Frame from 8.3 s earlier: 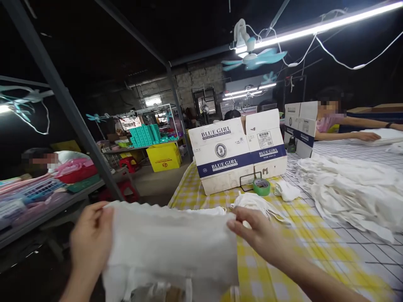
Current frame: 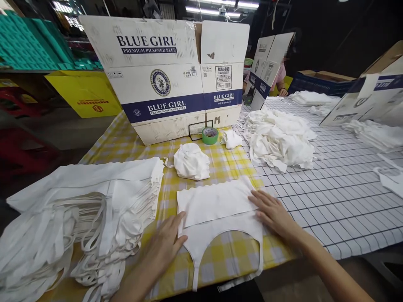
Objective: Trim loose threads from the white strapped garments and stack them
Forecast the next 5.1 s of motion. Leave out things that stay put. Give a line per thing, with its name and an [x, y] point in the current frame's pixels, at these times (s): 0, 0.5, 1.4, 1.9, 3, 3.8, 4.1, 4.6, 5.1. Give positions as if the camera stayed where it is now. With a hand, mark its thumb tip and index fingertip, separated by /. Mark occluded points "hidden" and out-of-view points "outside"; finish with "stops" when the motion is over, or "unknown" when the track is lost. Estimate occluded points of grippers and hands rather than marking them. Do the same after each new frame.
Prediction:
white strapped camisole top: [219, 210] [219, 210] [214, 200] [211, 201] [205, 201] [211, 204] stops
left hand: [182, 232]/[186, 214] [181, 197]/[173, 201] [190, 206]/[192, 190] [188, 222]/[184, 202] [247, 213]/[250, 196] outside outside [295, 289]/outside [233, 208]/[236, 202]
right hand: [257, 211]/[249, 196] [253, 181]/[254, 183] [238, 180]/[236, 168] [245, 187]/[244, 175] outside outside outside/[313, 286] [291, 272]/[278, 260] [258, 213]/[257, 218]

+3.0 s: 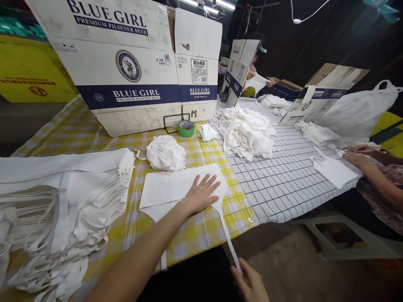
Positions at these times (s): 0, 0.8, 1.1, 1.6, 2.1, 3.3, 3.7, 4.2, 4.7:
left hand: [218, 197]/[220, 183] [260, 295]/[279, 280] [255, 268]/[264, 279] [249, 246]/[250, 265] [205, 194]/[208, 189] [204, 187]/[206, 191] [204, 188]/[206, 192] [204, 187]/[205, 192] [204, 187]/[201, 193]
right hand: [232, 267]/[232, 274] [268, 280]/[257, 258] [277, 263]/[263, 243] [248, 238]/[240, 231] [225, 194]/[224, 199] [213, 187]/[208, 189] [215, 188]/[209, 190] [216, 188]/[208, 189] [209, 186]/[206, 186]

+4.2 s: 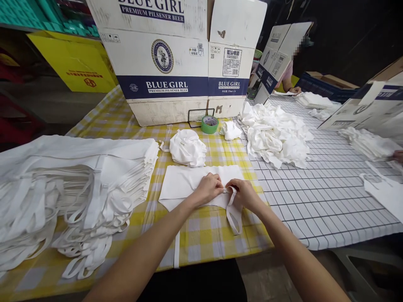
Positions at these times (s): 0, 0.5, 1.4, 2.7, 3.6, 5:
white strapped camisole top: [199, 185] [199, 186] [200, 186] [205, 192] [198, 199] [202, 198]
left hand: [225, 189]/[224, 194] [224, 188]/[220, 195] [222, 188]/[222, 193] [218, 211]/[225, 190] [180, 213]/[188, 196] outside
right hand: [237, 192]/[228, 192] [230, 188]/[226, 187] [230, 192]/[224, 190] [259, 277]/[256, 257] outside outside

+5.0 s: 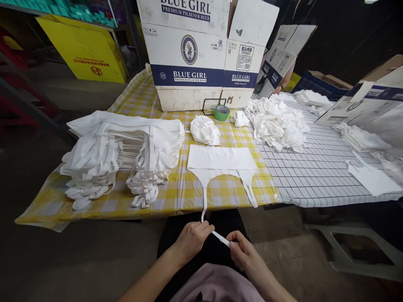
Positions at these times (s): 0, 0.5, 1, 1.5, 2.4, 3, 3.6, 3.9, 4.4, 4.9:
left hand: [208, 230]/[214, 231] [220, 223]/[222, 234] [219, 217]/[217, 219] [221, 211]/[217, 212] [209, 166]/[210, 167] [211, 163]/[209, 165] [210, 163]/[210, 164] [210, 163]/[210, 164] [210, 163]/[210, 164] [199, 168]/[211, 164]
right hand: [230, 240]/[229, 243] [234, 213]/[227, 207] [222, 227]/[217, 214] [222, 209]/[214, 205] [217, 165]/[217, 166] [211, 159]/[210, 162] [219, 163]/[212, 164] [220, 163]/[215, 166] [219, 164]/[214, 168] [217, 177]/[210, 173]

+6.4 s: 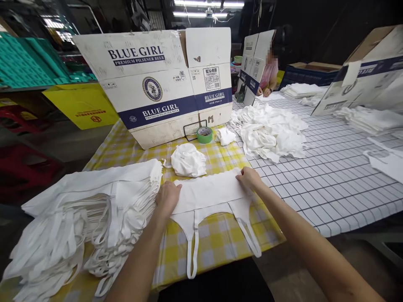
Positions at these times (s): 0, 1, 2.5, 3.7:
white strapped camisole top: [211, 196] [220, 228] [222, 236] outside
left hand: [180, 184]/[172, 186] [165, 261]/[187, 254] [166, 279]/[185, 270] outside
right hand: [238, 176]/[242, 175] [272, 234]/[270, 236] [279, 245]/[273, 244] [82, 200]/[101, 204]

